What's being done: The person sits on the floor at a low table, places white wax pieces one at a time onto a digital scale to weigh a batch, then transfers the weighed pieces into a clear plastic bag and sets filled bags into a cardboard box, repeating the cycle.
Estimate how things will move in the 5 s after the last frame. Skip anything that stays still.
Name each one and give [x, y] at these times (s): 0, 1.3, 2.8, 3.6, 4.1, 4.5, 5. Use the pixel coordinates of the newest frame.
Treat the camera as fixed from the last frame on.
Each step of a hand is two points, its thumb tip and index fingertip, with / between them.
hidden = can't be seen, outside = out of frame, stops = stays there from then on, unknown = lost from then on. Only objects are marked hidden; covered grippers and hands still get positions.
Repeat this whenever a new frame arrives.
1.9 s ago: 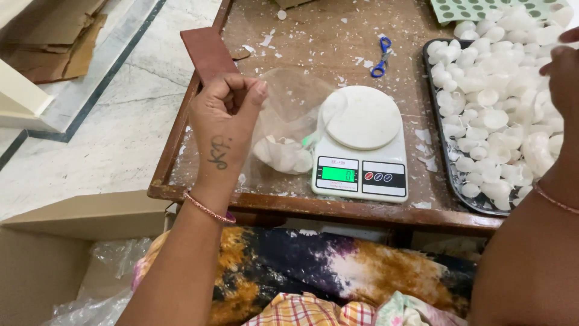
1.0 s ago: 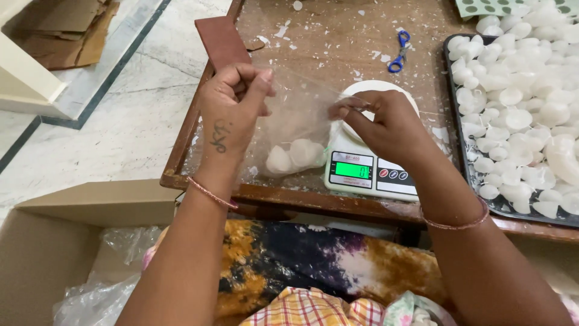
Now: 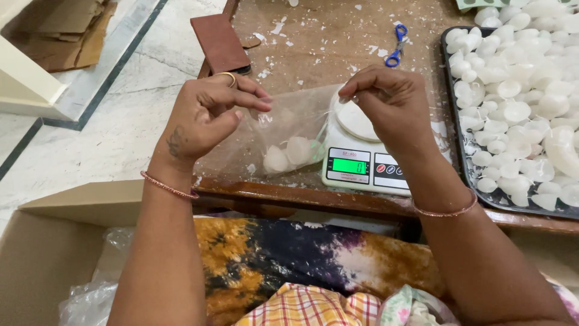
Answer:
clear plastic bag filled with wax pieces: [291, 129] [291, 123] outside outside hidden hidden hidden
left hand: [240, 114]/[265, 108] [281, 101]/[273, 96] outside [490, 263]/[496, 234] [127, 219]/[135, 199] [121, 284]/[126, 281] [174, 272]/[166, 258]
right hand: [356, 97]/[345, 95] [317, 119]/[315, 113] outside outside [512, 239]/[518, 236] [324, 292]/[320, 282] [334, 255]/[333, 246]

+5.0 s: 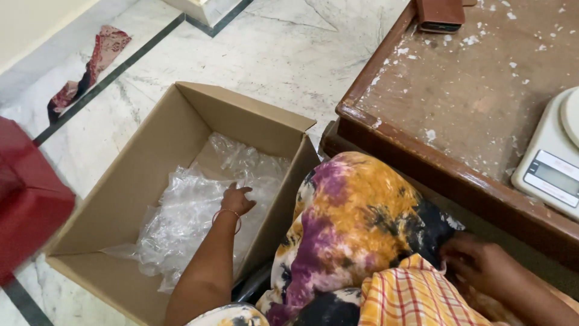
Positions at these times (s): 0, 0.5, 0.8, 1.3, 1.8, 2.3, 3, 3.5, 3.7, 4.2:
empty clear zip bag: hidden [245, 166] [203, 96] outside outside outside [555, 158] [557, 176] [546, 158] [552, 148]
left hand: [254, 204]/[250, 188] [248, 173]/[242, 168] [187, 99]/[173, 98] outside [560, 53]/[552, 62] [554, 72]/[539, 76] [554, 71]/[536, 89] [532, 93]/[519, 106] [540, 77]/[520, 94] [532, 70]/[505, 89]
right hand: [445, 262]/[443, 252] [442, 261]/[438, 251] [454, 280]/[446, 271] outside outside outside outside outside outside outside

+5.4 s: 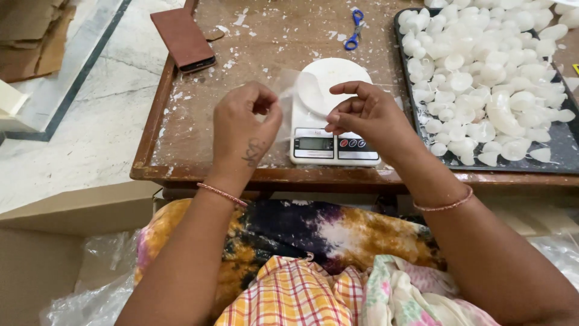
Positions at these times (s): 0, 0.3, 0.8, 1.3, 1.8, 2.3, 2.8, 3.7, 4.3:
empty clear zip bag: [299, 101] [255, 92] [270, 100] [270, 105] [263, 107] [262, 110] [265, 110] [266, 114] [268, 116]
long curved white wax piece: [501, 113] [508, 130] [516, 147] [466, 134] [408, 119] [339, 102] stops
round white wax piece: hidden hidden hidden [438, 75] [343, 72] [348, 76] [323, 91] stops
left hand: [277, 105]/[275, 104] [251, 97]/[246, 100] [264, 105]/[258, 106] [264, 110]/[259, 111] [258, 115]/[254, 115] [263, 117]/[259, 119] [262, 120]/[258, 122] stops
right hand: [333, 114]/[332, 92] [482, 70]/[489, 57] [482, 121]/[513, 95] [424, 94]/[424, 62] [349, 109]/[326, 82] [348, 84]/[348, 67] [346, 79]/[345, 69] [367, 82]/[363, 72] [426, 65]/[423, 54]

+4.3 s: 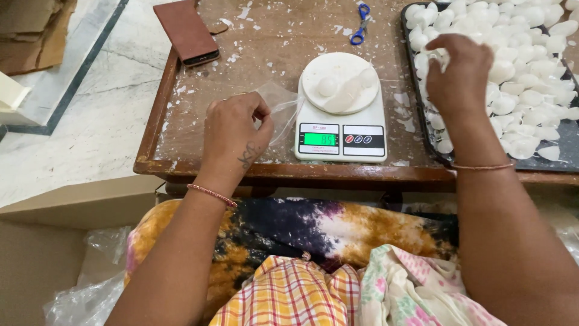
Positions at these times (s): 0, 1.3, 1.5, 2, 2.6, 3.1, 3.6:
empty clear zip bag: [271, 110] [260, 110] [262, 108] [248, 106] stops
left hand: [268, 117]/[263, 118] [267, 125]/[264, 126] [268, 125]/[265, 127] [267, 130]/[265, 133] stops
right hand: [433, 60]/[429, 49] [349, 75]/[355, 58] [350, 71]/[353, 64] [455, 41]/[455, 34] [511, 80]/[512, 79] [490, 87]/[507, 78] [490, 88]/[502, 72]

